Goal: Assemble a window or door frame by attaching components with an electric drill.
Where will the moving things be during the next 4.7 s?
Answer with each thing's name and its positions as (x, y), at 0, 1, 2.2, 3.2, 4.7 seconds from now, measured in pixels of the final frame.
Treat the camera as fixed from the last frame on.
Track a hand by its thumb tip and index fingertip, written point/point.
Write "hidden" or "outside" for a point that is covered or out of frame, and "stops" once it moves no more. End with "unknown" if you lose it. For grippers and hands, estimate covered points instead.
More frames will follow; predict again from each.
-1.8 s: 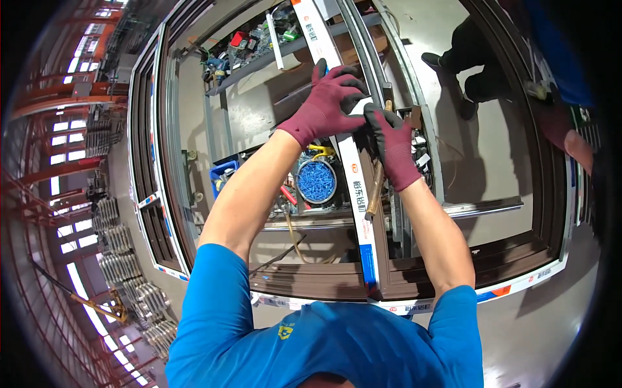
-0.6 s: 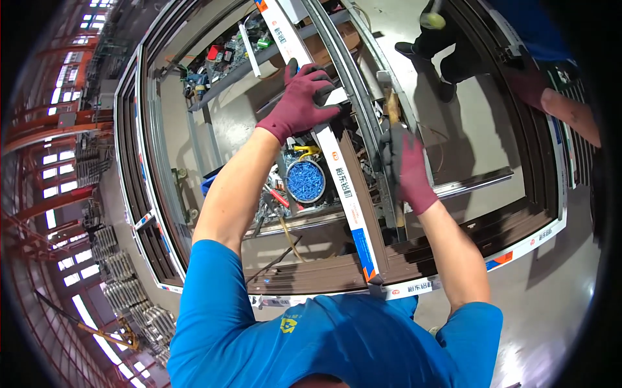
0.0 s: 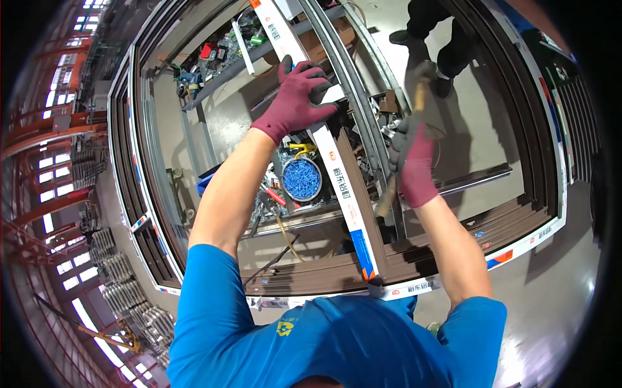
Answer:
wooden-handled hammer: (408, 131) (422, 152) (270, 197) hidden hidden
blue electric drill with green cord: hidden hidden (213, 198) (305, 304) (457, 81)
small white metal block: (332, 94) (334, 88) (259, 197) hidden hidden
left hand: (330, 109)/(328, 87) (334, 109)/(326, 84) (211, 216)/(203, 218) (282, 346)/(267, 299) (461, 86)/(462, 92)
right hand: (395, 128)/(384, 133) (426, 128)/(413, 145) (275, 222)/(280, 215) (345, 321)/(313, 280) (525, 120)/(532, 105)

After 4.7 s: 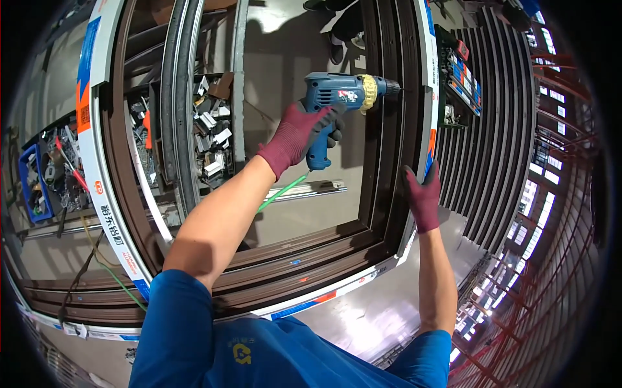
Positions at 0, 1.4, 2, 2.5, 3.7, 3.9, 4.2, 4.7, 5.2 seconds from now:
blue electric drill with green cord: (338, 97) (343, 90) (343, 91) (348, 92) (351, 90) (338, 91) (350, 100) (356, 94) (362, 94)
left hand: (342, 107)/(337, 113) (352, 101)/(340, 105) (355, 103)/(342, 108) (356, 105)/(343, 109) (360, 101)/(350, 106) (347, 104)/(339, 111) (355, 115)/(344, 121) (361, 108)/(350, 112) (370, 111)/(357, 115)

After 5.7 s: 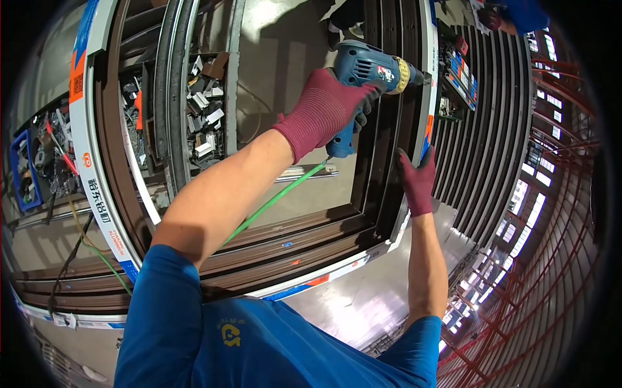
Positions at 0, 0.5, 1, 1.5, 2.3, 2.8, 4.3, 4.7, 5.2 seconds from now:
blue electric drill with green cord: (365, 72) (375, 76) (398, 192) (355, 113) (266, 52) (277, 38) (230, 30) (284, 51) (269, 44)
left hand: (372, 91)/(359, 93) (386, 89)/(370, 96) (384, 245)/(367, 188) (110, 185)/(31, 154) (101, 137)/(88, 133) (102, 135)/(85, 132) (96, 136)/(80, 134) (93, 138)/(89, 138) (98, 132)/(98, 134)
right hand: (400, 153)/(421, 143) (404, 156)/(419, 145) (400, 259)/(433, 188) (401, 129)/(330, 120) (312, 61)/(276, 63) (327, 40)/(288, 47) (276, 35)/(246, 35) (329, 47)/(295, 52) (304, 51)/(276, 49)

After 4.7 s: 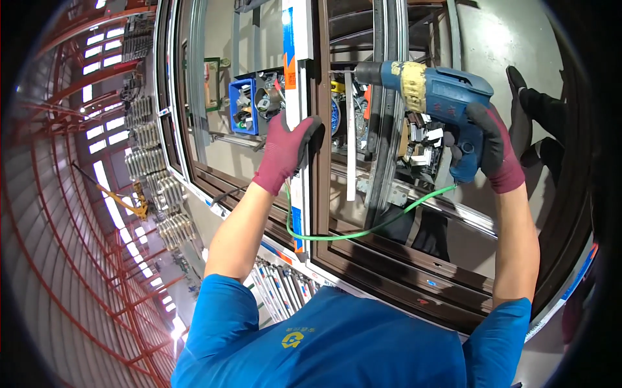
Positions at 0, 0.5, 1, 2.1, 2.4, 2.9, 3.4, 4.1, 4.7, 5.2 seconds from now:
blue electric drill with green cord: (442, 95) (427, 89) (429, 80) (419, 79) (412, 71) (481, 111) (153, 207) (136, 182) (218, 114) (235, 104)
left hand: (310, 120)/(308, 119) (314, 118)/(315, 118) (313, 117)/(310, 113) (314, 118)/(310, 114) (312, 113)/(309, 108) (298, 134)/(291, 129) (160, 212)/(177, 195) (128, 211)/(131, 204) (212, 130)/(211, 128) (230, 118)/(227, 116)
right hand: (474, 95)/(456, 96) (456, 97)/(443, 91) (455, 85)/(443, 84) (440, 82)/(432, 80) (431, 75)/(423, 76) (494, 127)/(449, 122) (105, 252)/(107, 198) (151, 232)/(152, 211) (215, 213)/(219, 197) (264, 129)/(271, 124)

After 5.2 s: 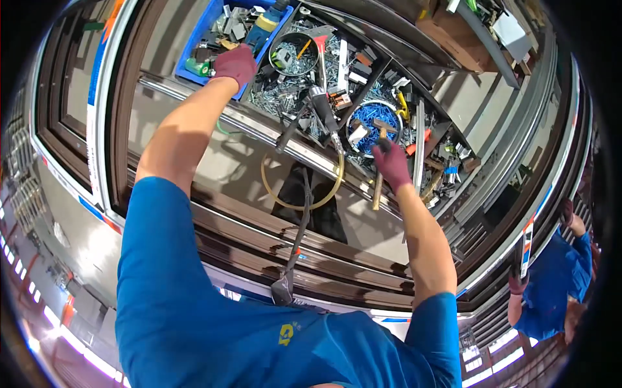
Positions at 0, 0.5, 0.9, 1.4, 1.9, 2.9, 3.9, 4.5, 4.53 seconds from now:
black and silver pneumatic screwdriver: (323, 110) (323, 110) (321, 107) (318, 104) (358, 121) (470, 290) (464, 245) (458, 237) (458, 237)
blue screw: hidden hidden hidden hidden hidden hidden (517, 304) (515, 291) (514, 290)
small bunch of blue screws: hidden hidden hidden hidden hidden hidden (509, 312) (510, 298) (509, 298)
left hand: (255, 61)/(243, 53) (337, 130)/(323, 121) (334, 117)/(330, 123) (334, 114)/(333, 122) (369, 147)/(363, 151) (448, 360)/(457, 336) (470, 310)/(479, 287) (461, 296)/(472, 270) (460, 296)/(473, 269)
right hand: (374, 150)/(378, 144) (358, 107)/(367, 108) (352, 106)/(359, 109) (384, 120)/(384, 118) (401, 144)/(399, 141) (492, 312)/(505, 305) (523, 310)/(523, 299) (524, 295)/(520, 288) (524, 294)/(519, 287)

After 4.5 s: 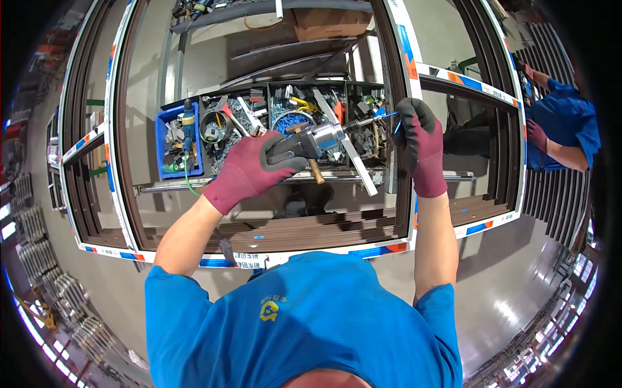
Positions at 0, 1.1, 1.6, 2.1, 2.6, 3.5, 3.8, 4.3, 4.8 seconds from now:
black and silver pneumatic screwdriver: (314, 141) (315, 143) (309, 142) (311, 131) (295, 107) (311, 81) (315, 77) (319, 77) (320, 72)
blue screw: (388, 115) (382, 120) (377, 122) (381, 103) (358, 64) (365, 58) stops
small bunch of blue screws: (398, 127) hidden hidden (380, 119) (438, 113) hidden hidden hidden hidden
left hand: (290, 168)/(280, 144) (296, 173)/(283, 135) (303, 170)/(281, 137) (294, 158)/(282, 127) (285, 125)/(275, 120) (296, 98)/(289, 90) (302, 90)/(291, 75) (307, 92)/(297, 73) (308, 85)/(294, 62)
right hand: (407, 104)/(398, 107) (398, 108)/(392, 110) (393, 111)/(389, 115) (391, 111)/(387, 109) (442, 122)/(438, 112) (408, 63)/(395, 68) (404, 60)/(393, 65) stops

